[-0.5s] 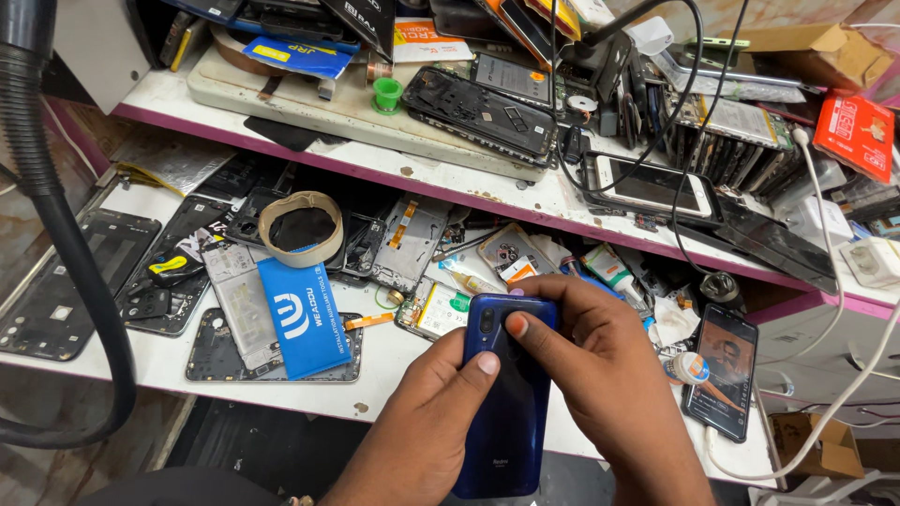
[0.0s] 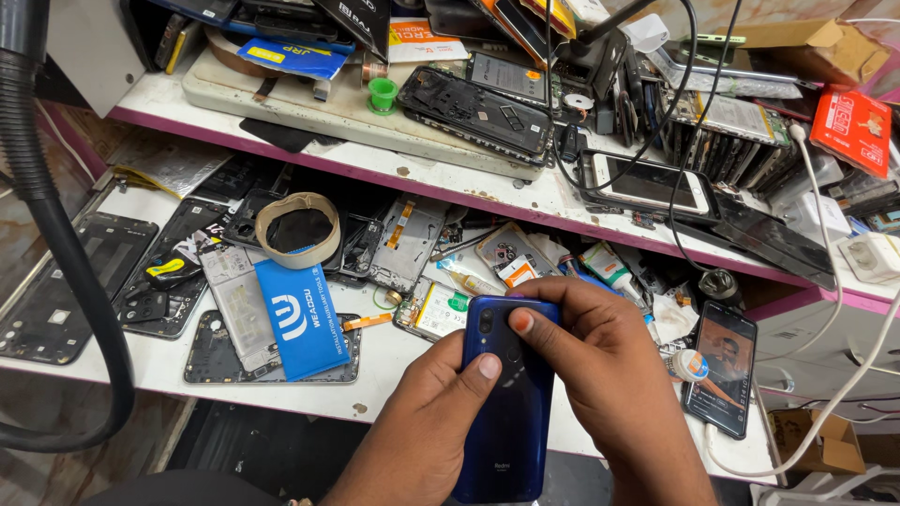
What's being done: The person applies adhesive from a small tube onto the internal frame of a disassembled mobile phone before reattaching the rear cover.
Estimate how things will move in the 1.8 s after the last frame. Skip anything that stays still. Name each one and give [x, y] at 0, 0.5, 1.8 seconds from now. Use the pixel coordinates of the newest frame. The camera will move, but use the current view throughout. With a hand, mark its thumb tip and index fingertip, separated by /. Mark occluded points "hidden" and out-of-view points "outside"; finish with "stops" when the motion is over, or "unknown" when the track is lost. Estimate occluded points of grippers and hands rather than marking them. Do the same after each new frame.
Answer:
dark blue Redmi phone: [506, 401] [505, 404] [489, 392]
left hand: [490, 358]/[523, 345] [501, 369]/[530, 351] [448, 324]/[494, 349]

